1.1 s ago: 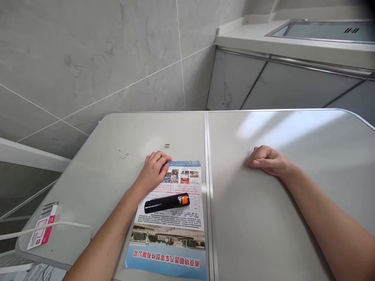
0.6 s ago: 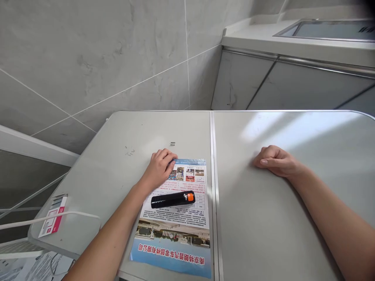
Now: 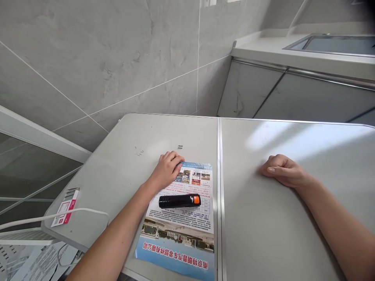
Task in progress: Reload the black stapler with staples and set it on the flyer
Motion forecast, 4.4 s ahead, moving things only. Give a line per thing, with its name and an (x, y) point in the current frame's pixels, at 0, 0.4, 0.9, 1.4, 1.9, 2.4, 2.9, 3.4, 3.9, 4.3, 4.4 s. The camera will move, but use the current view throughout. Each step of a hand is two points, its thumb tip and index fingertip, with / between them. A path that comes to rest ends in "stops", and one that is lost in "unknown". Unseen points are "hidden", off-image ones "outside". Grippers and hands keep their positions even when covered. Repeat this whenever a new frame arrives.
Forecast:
black stapler with orange button: (180, 201) (180, 201) (180, 201) (180, 201) (180, 201) (180, 201) (183, 198) (181, 192) (198, 208) (203, 216) (203, 216)
blue and white printed flyer: (181, 216) (181, 216) (181, 216) (181, 216) (181, 216) (180, 212) (181, 212) (180, 207) (199, 224) (202, 229) (203, 230)
left hand: (180, 163)/(185, 163) (180, 163)/(184, 164) (179, 163)/(182, 165) (178, 162)/(182, 166) (178, 160)/(181, 165) (177, 161)/(181, 163) (178, 165)/(187, 162) (174, 160)/(181, 159) (190, 173)/(197, 167) (192, 179)/(199, 175) (193, 182)/(199, 175)
right hand: (266, 167)/(283, 170) (266, 167)/(284, 170) (266, 167)/(284, 169) (263, 171)/(283, 170) (221, 201)/(216, 195) (206, 194)/(202, 195) (209, 202)/(207, 199) (210, 231)/(209, 230) (248, 261)/(233, 253) (241, 209)/(230, 202) (238, 192)/(227, 179)

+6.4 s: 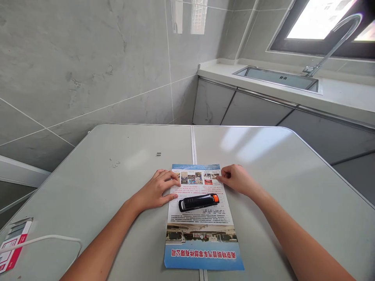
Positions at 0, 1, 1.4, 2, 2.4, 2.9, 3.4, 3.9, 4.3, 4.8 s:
black stapler with orange button: (199, 202) (196, 189) (196, 189) (197, 188) (197, 189) (198, 188) (197, 189) (205, 179) (201, 186) (199, 199)
small strip of staples: hidden hidden hidden hidden hidden hidden hidden (172, 171) (162, 168) (172, 174)
left hand: (177, 195)/(181, 188) (181, 198)/(181, 187) (181, 195)/(180, 188) (182, 195)/(180, 189) (182, 197)/(179, 189) (183, 203)/(183, 181) (175, 181)/(182, 175) (170, 175)/(177, 170) (165, 167)/(168, 167) (173, 175)/(177, 173)
right hand: (217, 177)/(229, 180) (197, 195)/(196, 188) (220, 181)/(216, 189) (216, 184)/(223, 192) (216, 175)/(215, 185) (199, 193)/(193, 184) (202, 197)/(190, 196) (212, 185)/(199, 184) (209, 189)/(203, 181) (204, 203)/(202, 197)

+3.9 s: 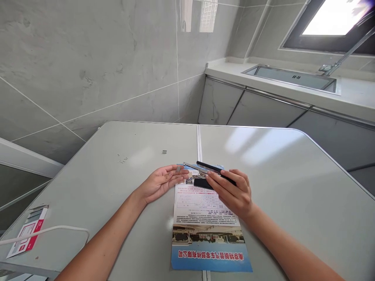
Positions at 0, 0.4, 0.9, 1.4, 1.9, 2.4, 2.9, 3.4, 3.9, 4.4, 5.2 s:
black stapler with orange button: (212, 177) (208, 183) (205, 196) (202, 198) (206, 199) (206, 199) (206, 199) (206, 199) (209, 184) stops
small strip of staples: (164, 151) (164, 151) (164, 151) (164, 151) (164, 151) (164, 151) (165, 155) (165, 160) (166, 165) (180, 180) hidden
small strip of staples: (178, 169) (169, 165) (178, 171) (187, 188) (187, 187) (217, 154) (230, 155) stops
left hand: (176, 172)/(183, 168) (171, 164)/(174, 165) (179, 173)/(183, 171) (185, 188)/(189, 184) (185, 187)/(188, 183) (167, 164)/(169, 160) (164, 164)/(169, 158) (166, 164)/(172, 164) (171, 166)/(172, 161) (184, 184)/(187, 180) (184, 185)/(188, 185)
right hand: (217, 184)/(205, 182) (215, 188)/(209, 179) (209, 201)/(207, 196) (201, 208)/(193, 189) (199, 207)/(186, 190) (222, 167)/(218, 156) (234, 160)/(229, 154) (228, 174)/(219, 171) (209, 190)/(203, 176) (207, 189)/(200, 177) (206, 189)/(200, 178)

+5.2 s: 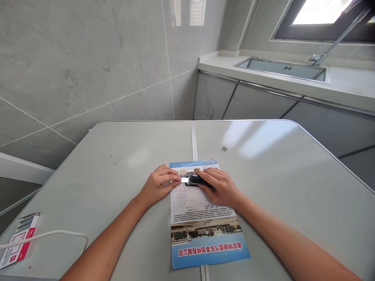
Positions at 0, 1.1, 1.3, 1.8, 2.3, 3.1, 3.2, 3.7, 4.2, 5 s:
black stapler with orange button: (202, 180) (197, 196) (196, 195) (238, 160) (232, 172) (221, 171) (220, 171) (218, 172) (217, 171) (237, 170)
left hand: (179, 182)/(183, 181) (185, 191)/(185, 188) (184, 189)/(186, 186) (177, 180)/(182, 172) (177, 182)/(181, 170) (180, 186)/(183, 173) stops
right hand: (201, 185)/(195, 174) (199, 198)/(188, 190) (198, 198)/(187, 189) (236, 160)/(235, 152) (228, 176)/(222, 168) (223, 173)/(214, 165) (223, 173)/(214, 165) (222, 173)/(213, 166) (221, 172)/(212, 170) (242, 174)/(238, 173)

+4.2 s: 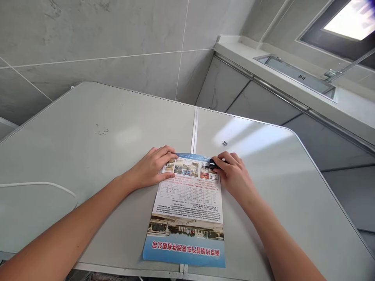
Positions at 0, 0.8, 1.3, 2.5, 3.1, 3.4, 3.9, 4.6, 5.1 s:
black stapler with orange button: (217, 164) (236, 167) (217, 162) (220, 192) stops
blue and white printed flyer: (188, 201) (190, 204) (189, 204) (227, 208) (228, 208) stops
left hand: (174, 173)/(179, 160) (173, 171)/(178, 159) (174, 169)/(179, 158) (171, 158)/(174, 153) (170, 158)/(173, 154) stops
right hand: (219, 166)/(210, 162) (240, 172)/(236, 170) (225, 171)/(223, 166) (228, 199)/(222, 192) (227, 201)/(225, 193) (239, 181)/(235, 182) (251, 150)/(259, 163) (232, 158)/(229, 160) (220, 167)/(212, 164)

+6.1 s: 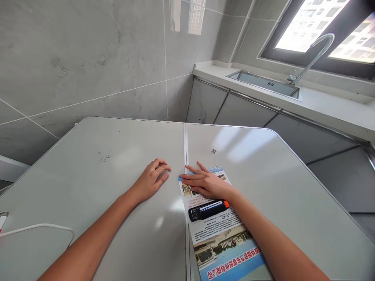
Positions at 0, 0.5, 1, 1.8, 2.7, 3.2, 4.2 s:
black stapler with orange button: (209, 210) (180, 203) (166, 204) (167, 204) (162, 200) (158, 198) (158, 198)
blue and white printed flyer: (214, 222) (188, 216) (176, 217) (175, 216) (171, 210) (169, 207) (169, 207)
left hand: (167, 173)/(171, 171) (155, 160)/(161, 162) (157, 168)/(162, 166) (159, 169)/(161, 170) (152, 167)/(153, 170) (149, 166)/(149, 170) (149, 166)/(148, 170)
right hand: (192, 188)/(180, 182) (169, 182)/(159, 177) (160, 178)/(156, 176) (194, 170)/(189, 168) (192, 160)/(191, 156) (186, 163)/(186, 156) (187, 162)/(192, 157)

